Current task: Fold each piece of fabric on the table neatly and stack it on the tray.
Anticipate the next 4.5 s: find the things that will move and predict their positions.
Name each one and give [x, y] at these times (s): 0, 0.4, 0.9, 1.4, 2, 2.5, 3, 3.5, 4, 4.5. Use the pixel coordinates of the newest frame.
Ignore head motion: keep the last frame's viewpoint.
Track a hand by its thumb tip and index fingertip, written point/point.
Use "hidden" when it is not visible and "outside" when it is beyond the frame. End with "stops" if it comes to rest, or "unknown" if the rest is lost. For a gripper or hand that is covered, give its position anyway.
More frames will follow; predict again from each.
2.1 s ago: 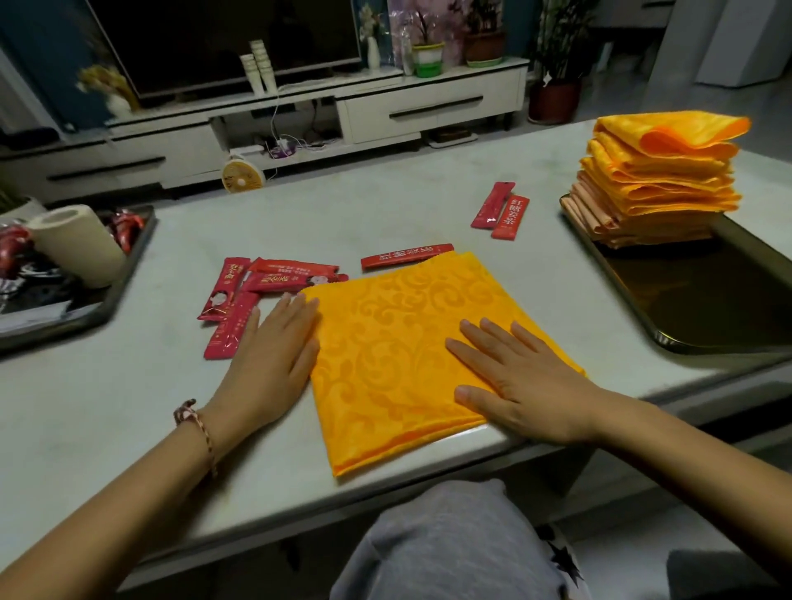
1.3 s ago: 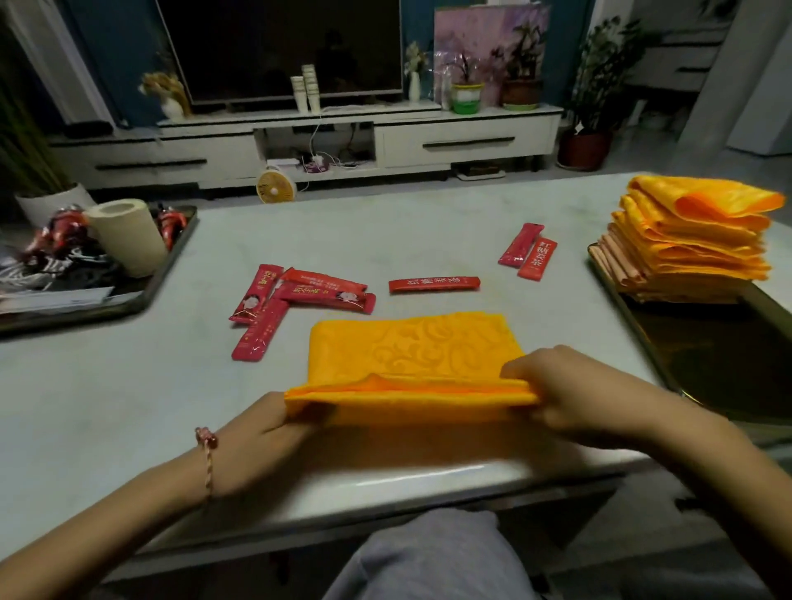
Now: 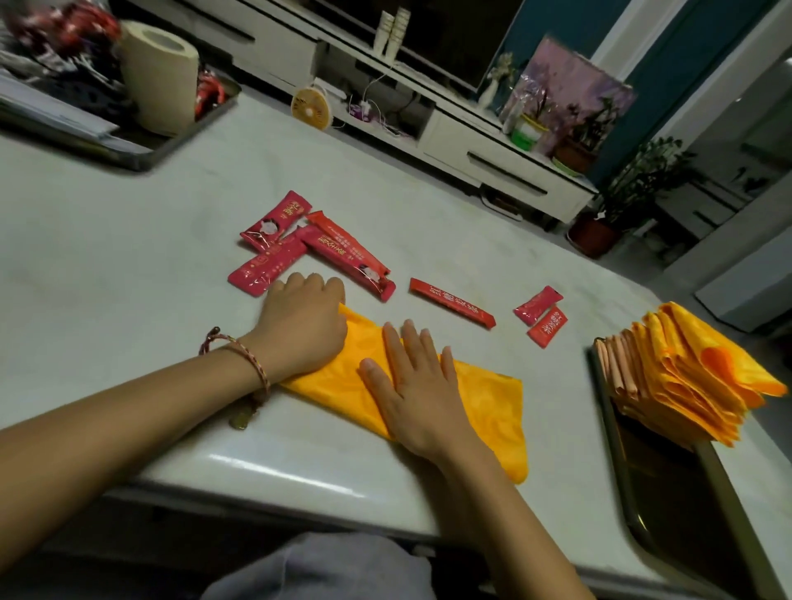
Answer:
yellow patterned cloth: [396, 390] [386, 381] [408, 363] [419, 319] [383, 327] [391, 324] [413, 340] [398, 346] [382, 347] [490, 356]
left hand: [343, 306]/[339, 288] [359, 307]/[369, 287] [367, 218]/[372, 235] [370, 247]/[399, 301] [369, 247]/[376, 209] [385, 269]/[391, 279] [406, 314]/[407, 284] [382, 341]/[382, 294] [357, 359]/[363, 290] [440, 352]/[484, 294]
right hand: [365, 363]/[384, 319] [415, 352]/[433, 317] [392, 325]/[403, 320] [455, 269]/[446, 265] [403, 316]/[397, 326] [426, 294]/[417, 284] [445, 310]/[436, 312] [434, 327]/[437, 335] [364, 348]/[385, 303] [496, 337]/[523, 326]

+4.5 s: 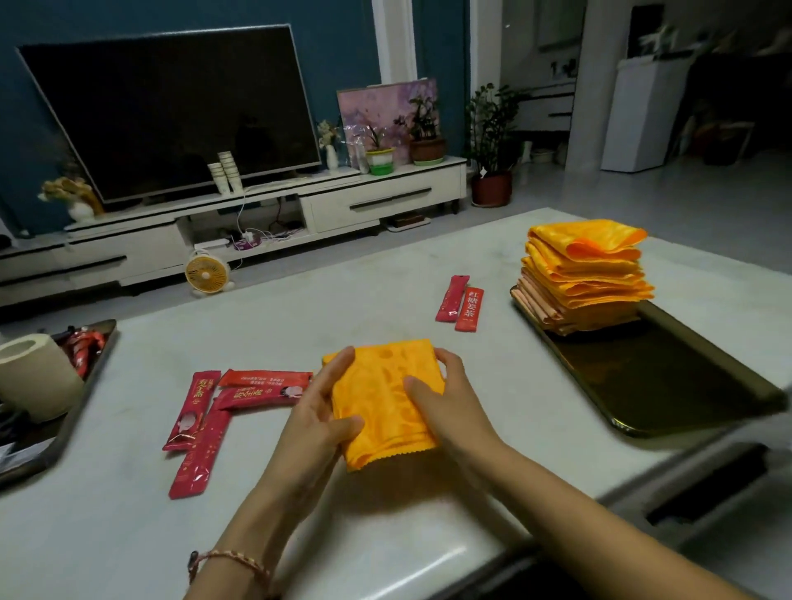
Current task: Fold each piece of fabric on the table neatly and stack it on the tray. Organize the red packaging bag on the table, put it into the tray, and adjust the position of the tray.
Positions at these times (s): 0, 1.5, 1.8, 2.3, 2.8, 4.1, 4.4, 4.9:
yellow patterned cloth: [386, 402] [491, 374] stops
gold-rimmed metal tray: [637, 353] [637, 353] [637, 353] [637, 353] [631, 351] [506, 370] stops
long pink sachet: [202, 452] [202, 452] [206, 452] [438, 335] [681, 339] [552, 413] stops
orange-red sachet: [379, 356] [379, 356] [379, 356] [379, 356] [379, 356] [379, 346] [380, 349] [545, 339]
left hand: [363, 422]/[359, 354] [235, 443]/[197, 415] [209, 471]/[197, 484] [451, 389]/[456, 405] [645, 450]/[640, 435] [363, 338]/[362, 328] [375, 352]/[370, 342] [540, 347]/[533, 325]
right hand: [401, 373]/[422, 343] [405, 381]/[389, 338] [305, 433]/[297, 408] [418, 345]/[419, 322] [666, 364]/[667, 339] [571, 335]/[552, 314] [578, 348]/[556, 329] [581, 345]/[560, 337]

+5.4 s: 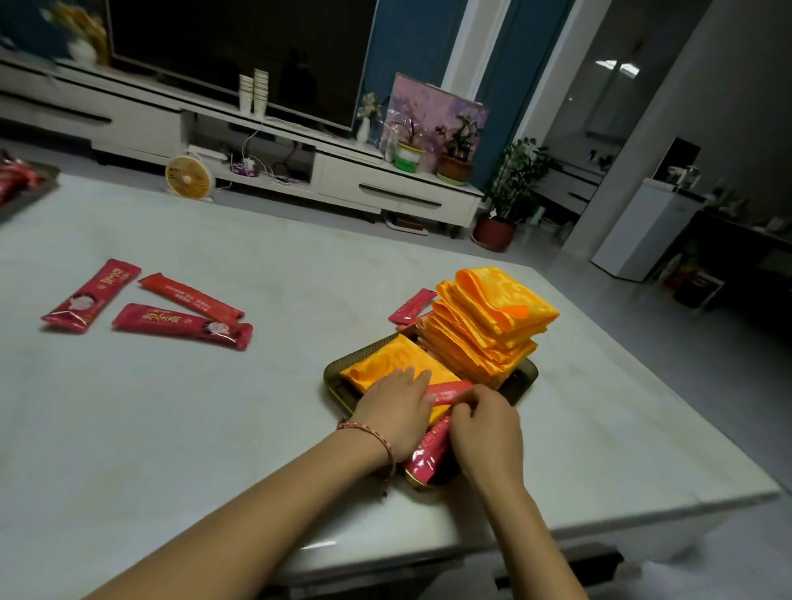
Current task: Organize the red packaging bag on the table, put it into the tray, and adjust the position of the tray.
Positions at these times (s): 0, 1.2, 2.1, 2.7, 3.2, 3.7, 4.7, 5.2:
orange-red sachet: [443, 393] hidden hidden hidden hidden hidden [486, 392] [486, 392]
magenta sachet with portrait: [182, 325] [447, 385] [471, 408] stops
magenta sachet with portrait: [92, 296] [92, 296] [92, 296] [90, 291] [172, 261] [413, 380] [425, 382] [464, 381]
left hand: [433, 388]/[429, 358] [432, 381]/[437, 351] [163, 343]/[136, 304] [93, 326]/[66, 307] [156, 285]/[151, 273] [408, 396]/[416, 376] [416, 383]/[384, 357] [442, 347]/[404, 321]
right hand: [469, 399]/[456, 397] [480, 359]/[473, 348] [413, 350]/[404, 330] [348, 337]/[339, 314] [392, 343]/[384, 322] [443, 349]/[434, 339] [444, 361]/[440, 358] [499, 357]/[499, 345]

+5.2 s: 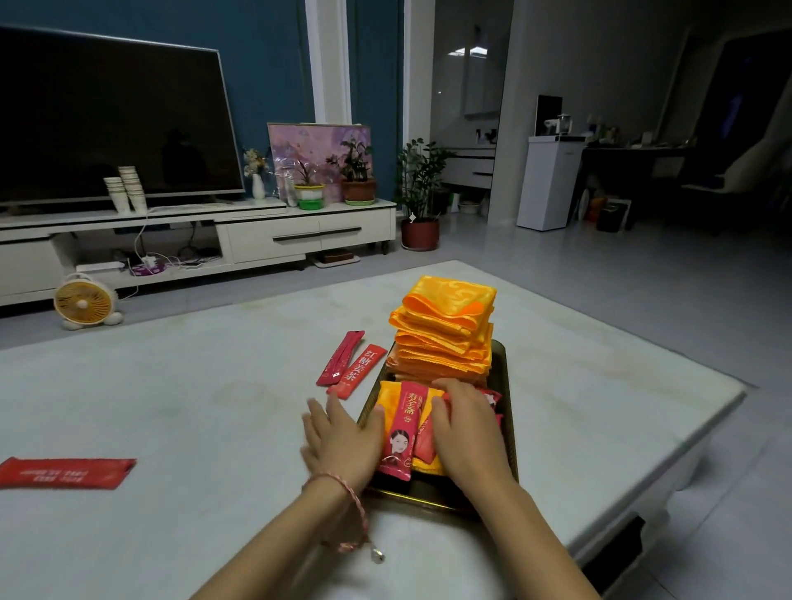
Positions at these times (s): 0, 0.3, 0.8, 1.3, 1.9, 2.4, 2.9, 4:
orange-red sachet: [358, 371] [358, 371] [329, 345] [437, 417] [452, 443] stops
long pink sachet: [340, 358] [340, 358] [340, 358] [340, 358] [350, 359] [336, 366] [418, 407] [416, 413]
orange-red sachet: [64, 473] [64, 473] [64, 473] [64, 473] [64, 473] [64, 473] [64, 473] [99, 465]
left hand: [374, 398]/[328, 385] [365, 383]/[350, 355] [313, 369]/[313, 368] [470, 457]/[463, 404] [354, 370]/[340, 347] [332, 377]/[334, 371] [420, 426]/[415, 403] [75, 490]/[87, 461]
right hand: [431, 388]/[430, 372] [436, 384]/[438, 370] [443, 380]/[441, 368] [437, 389]/[442, 363] [462, 384]/[441, 373] [498, 369]/[488, 365] [480, 376]/[470, 373] [335, 391]/[317, 380]

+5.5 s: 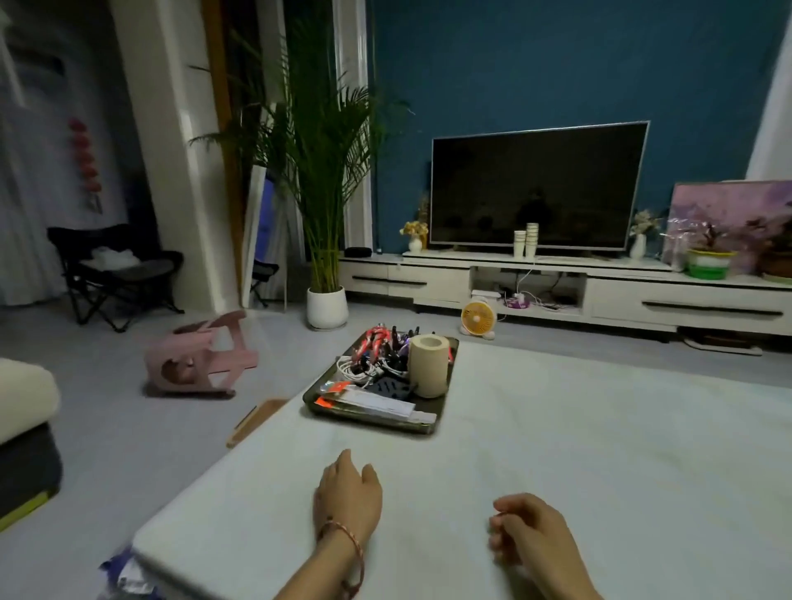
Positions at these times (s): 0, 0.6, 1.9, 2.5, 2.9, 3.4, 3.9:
dark tray of tools and tape: [386, 381] [398, 390] [388, 372] [385, 369] [382, 369] [378, 358] [378, 358]
left hand: [362, 460]/[345, 445] [303, 393]/[308, 390] [304, 362]/[312, 372] [305, 370]/[309, 373] [302, 363]/[310, 372] [290, 361]/[296, 365] [509, 366]/[526, 366]
right hand: [508, 531]/[495, 522] [439, 413]/[442, 395] [424, 388]/[428, 381] [418, 386]/[425, 377] [412, 383]/[422, 373] [425, 382]/[433, 375] [642, 478]/[630, 462]

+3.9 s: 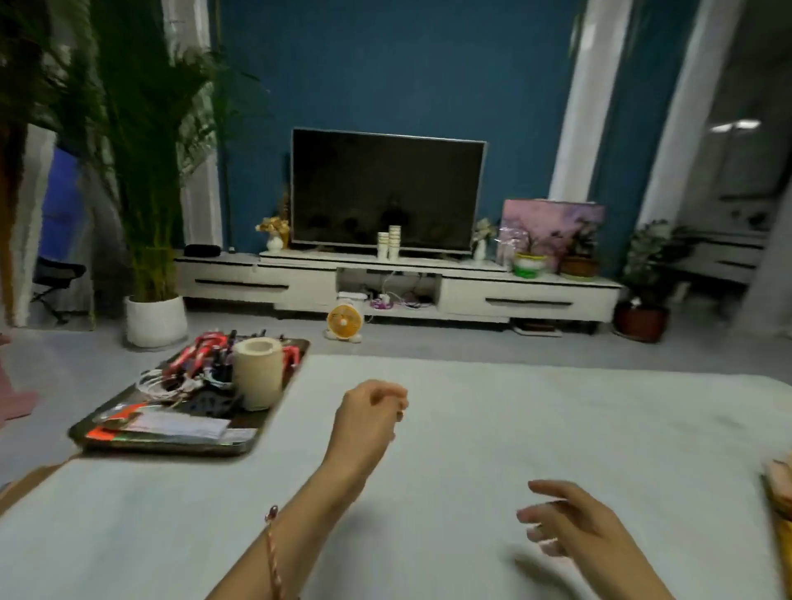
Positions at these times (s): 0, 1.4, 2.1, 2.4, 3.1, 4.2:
gold-rimmed metal tray: hidden outside outside outside [199, 581] [142, 533]
magenta sachet with portrait: hidden outside outside outside outside [48, 562]
magenta sachet with portrait: hidden outside outside [350, 596] [106, 547] [59, 498]
orange-red sachet: hidden outside outside outside [86, 585] [41, 526]
long pink sachet: hidden outside [497, 584] [364, 574] [129, 528] [84, 483]
orange-red sachet: hidden [752, 570] [489, 548] [364, 541] [146, 499] [97, 461]
left hand: [386, 397]/[407, 396] outside [387, 563]/outside outside outside outside
right hand: [532, 513]/[520, 496] outside [741, 589]/outside [613, 581]/[591, 586] outside/[349, 581] [263, 557]/[247, 550]

